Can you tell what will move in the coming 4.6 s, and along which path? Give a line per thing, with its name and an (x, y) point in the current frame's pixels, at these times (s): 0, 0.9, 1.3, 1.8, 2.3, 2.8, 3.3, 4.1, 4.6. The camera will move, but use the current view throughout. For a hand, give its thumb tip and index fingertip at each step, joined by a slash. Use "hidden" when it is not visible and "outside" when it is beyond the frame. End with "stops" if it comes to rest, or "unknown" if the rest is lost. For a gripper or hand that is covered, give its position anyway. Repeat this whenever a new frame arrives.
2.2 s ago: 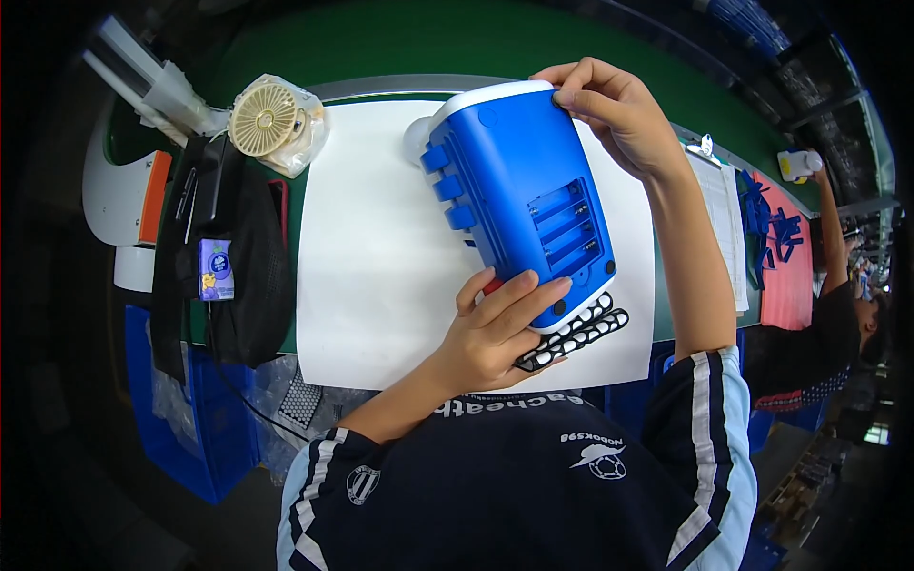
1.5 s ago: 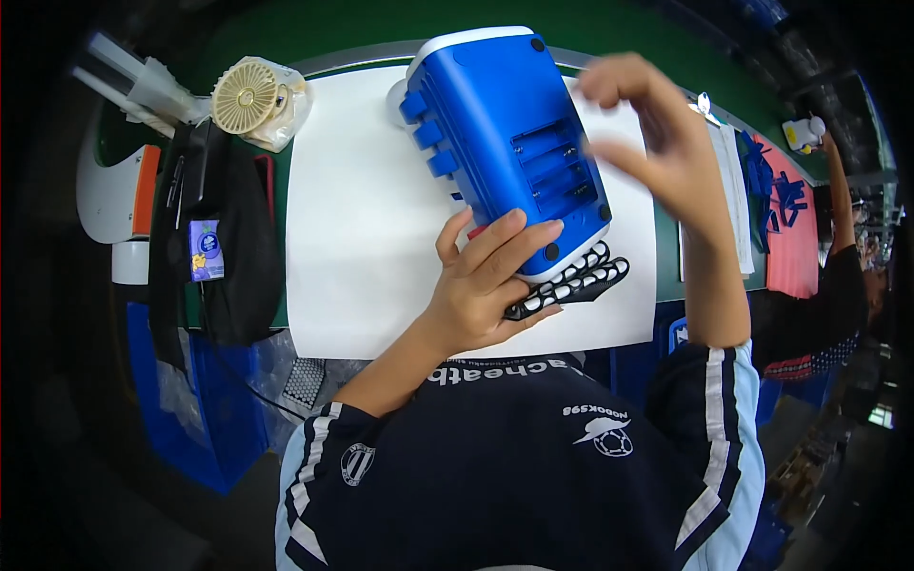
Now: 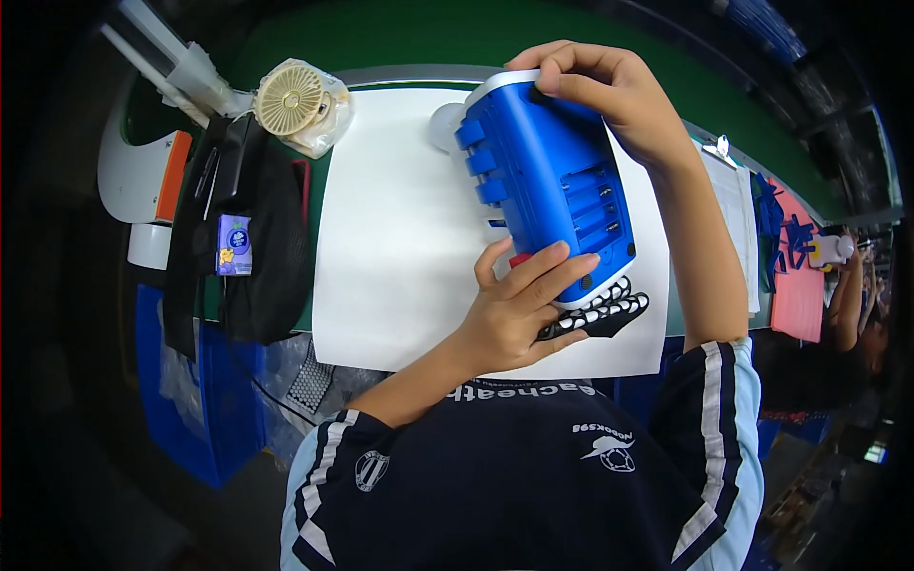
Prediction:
blue and white toy with bulb: (546, 188) (540, 187) (538, 187) (552, 186) (642, 226) (626, 228) (587, 201) (586, 67) outside
sheet of black adhesive pads: (597, 314) (600, 314) (602, 314) (606, 313) (577, 310) (575, 309) (582, 308) (562, 324) (530, 315)
right hand: (543, 86)/(526, 70) (539, 89)/(531, 84) (539, 89)/(535, 88) (531, 87)/(529, 57) (494, 83)/(487, 75) (479, 65)/(480, 67) (396, 104)/(430, 87) (524, 5)/(542, 10) outside

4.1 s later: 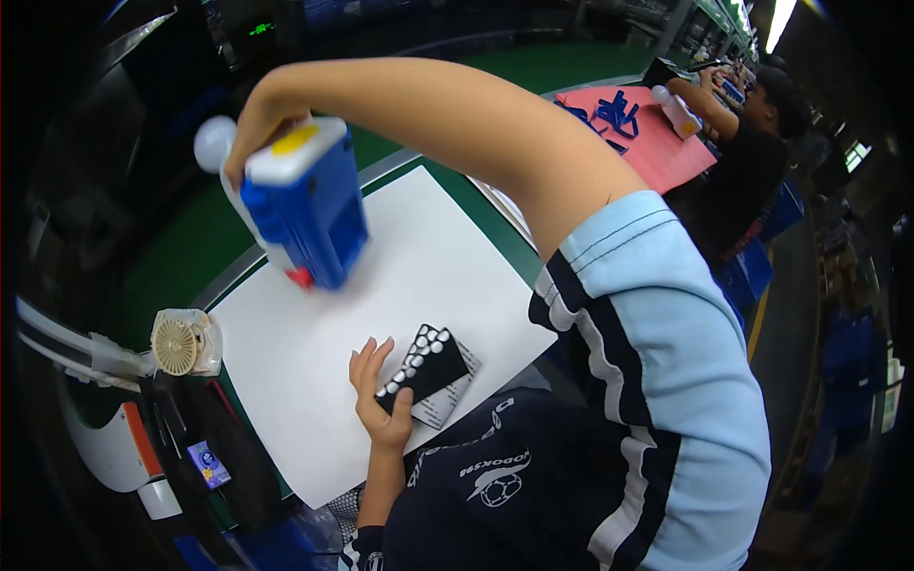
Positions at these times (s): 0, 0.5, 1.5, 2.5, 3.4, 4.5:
blue and white toy with bulb: (297, 200) (282, 140) (463, 60) stops
sheet of black adhesive pads: (427, 374) (421, 380) (406, 378) (390, 382) stops
left hand: (412, 382)/(393, 353) (399, 368)/(398, 363) (351, 364)/(372, 362) (362, 368)/(359, 355) (357, 364)/(369, 369) (363, 366)/(366, 357)
right hand: (233, 199)/(259, 175) (267, 150)/(300, 104) (408, 365)/(386, 337) (380, 352)/(379, 349) (377, 349)/(383, 362) (378, 348)/(377, 353)

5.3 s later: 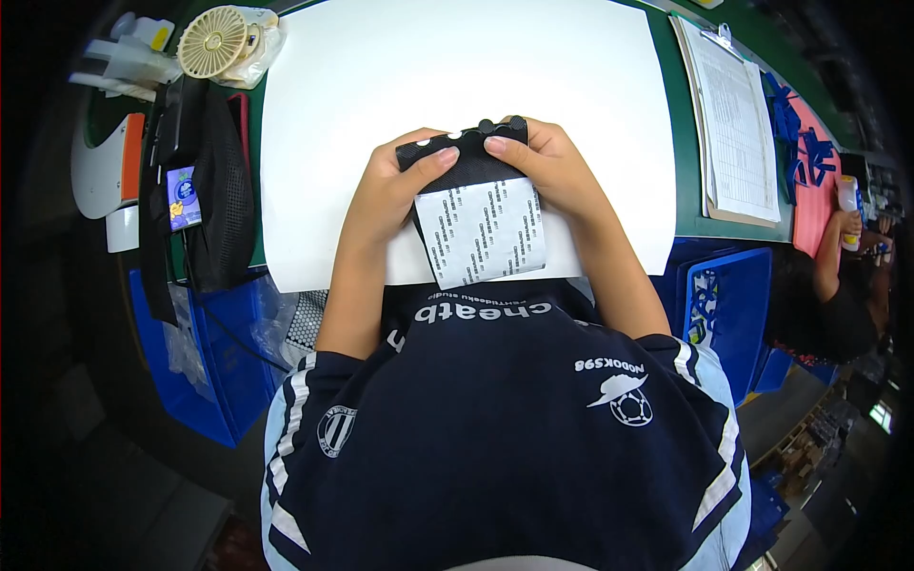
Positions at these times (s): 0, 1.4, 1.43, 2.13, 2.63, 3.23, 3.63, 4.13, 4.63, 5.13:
blue and white toy with bulb: (144, 33) (144, 33) (144, 33) (144, 33) (149, 7) hidden hidden (687, 116) (575, 82) (578, 87)
sheet of black adhesive pads: (474, 198) (484, 189) (482, 192) (336, 213) (317, 204) (326, 207) (349, 203) (589, 271) (577, 250) (574, 252)
left hand: (452, 151)/(460, 150) (474, 157)/(476, 140) (473, 159)/(474, 142) (319, 208)/(314, 191) (310, 213)/(309, 189) (302, 194)/(294, 181) (314, 209)/(318, 171) (563, 268)/(597, 250) (555, 249)/(582, 223) (552, 250)/(575, 223)
right hand: (488, 144)/(478, 149) (498, 136)/(508, 148) (502, 132)/(509, 145) outside (216, 8)/outside unknown

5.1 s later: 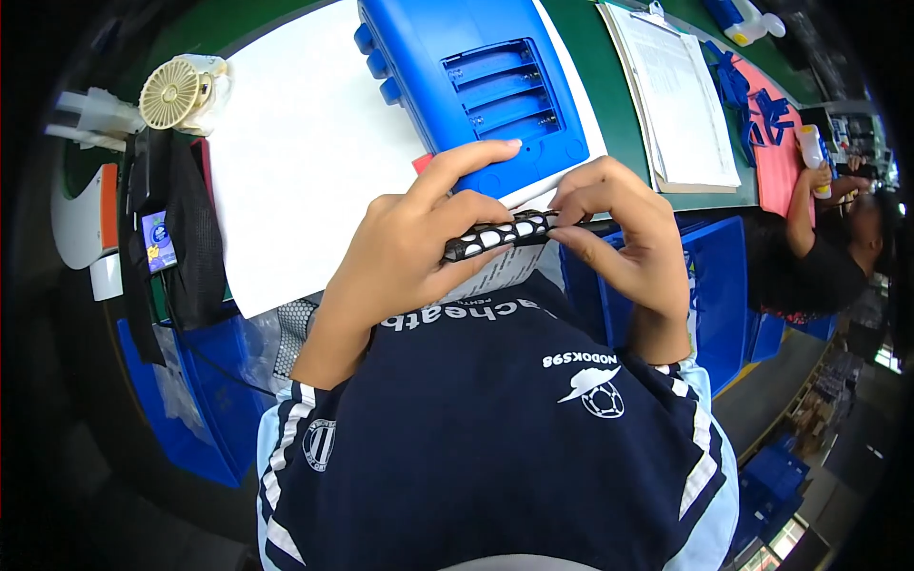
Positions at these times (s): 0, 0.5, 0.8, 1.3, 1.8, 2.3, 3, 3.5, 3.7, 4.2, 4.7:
blue and white toy with bulb: (478, 89) (483, 93) (482, 94) (482, 95) (482, 95) (488, 96) (477, 69) (464, 25) (459, 29) (445, 36) (442, 40)
left hand: (485, 248)/(498, 218) (494, 246)/(488, 222) (497, 244)/(481, 220) (501, 248)/(488, 222) (501, 245)/(488, 222) (506, 244)/(492, 221) (498, 256)/(474, 239) (506, 239)/(477, 223) stops
right hand: (561, 236)/(573, 220) (590, 147)/(589, 140) (587, 145)/(586, 138) (586, 147)/(590, 138) (586, 145)/(593, 136) (588, 181)/(617, 137) (581, 240)/(594, 228) outside outside stops

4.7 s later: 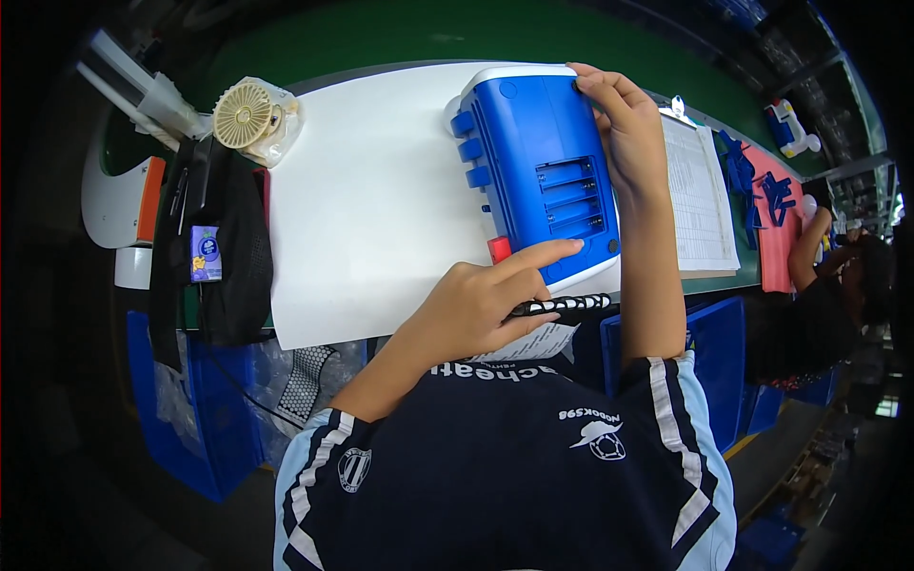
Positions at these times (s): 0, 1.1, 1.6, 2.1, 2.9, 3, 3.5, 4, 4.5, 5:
right hand: (584, 82)/(576, 83) (582, 80)/(576, 77) (577, 76)/(554, 59) (595, 103)/(594, 89) (611, 305)/(623, 291) (625, 297)/(639, 285) (543, 77)/(541, 81) (527, 76)/(521, 72) (531, 75)/(532, 75) (521, 75)/(523, 68)

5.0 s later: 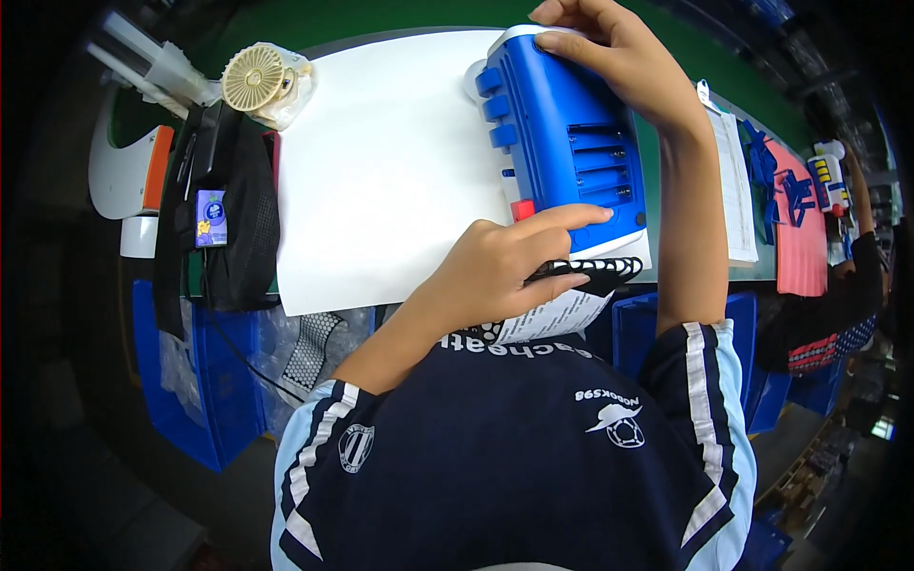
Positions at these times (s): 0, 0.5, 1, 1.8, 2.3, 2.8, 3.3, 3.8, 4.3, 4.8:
blue and white toy with bulb: (564, 141) (565, 145) (570, 147) (572, 148) (573, 149) (572, 150) (572, 155) (563, 130) (570, 141) (504, 152)
sheet of black adhesive pads: (571, 291) (571, 293) (567, 295) (565, 295) (571, 288) (570, 287) (571, 293) (575, 276) (556, 308) (495, 313)
left hand: (574, 283)/(542, 275) (575, 283)/(541, 271) (577, 281)/(541, 272) (572, 285)/(542, 269) (571, 287)/(544, 272) (575, 285)/(540, 268) (576, 290)/(543, 271) (569, 293)/(554, 276) (564, 297)/(543, 284) (488, 300)/(471, 288)
right hand: (549, 36)/(551, 31) (609, 71)/(609, 68) (615, 275)/(625, 261) (609, 231)/(606, 226) (605, 229)/(602, 227) (598, 228)/(599, 226) (594, 230)/(613, 228) (625, 208)/(637, 204) (630, 211)/(598, 238) (577, 194)/(504, 197)

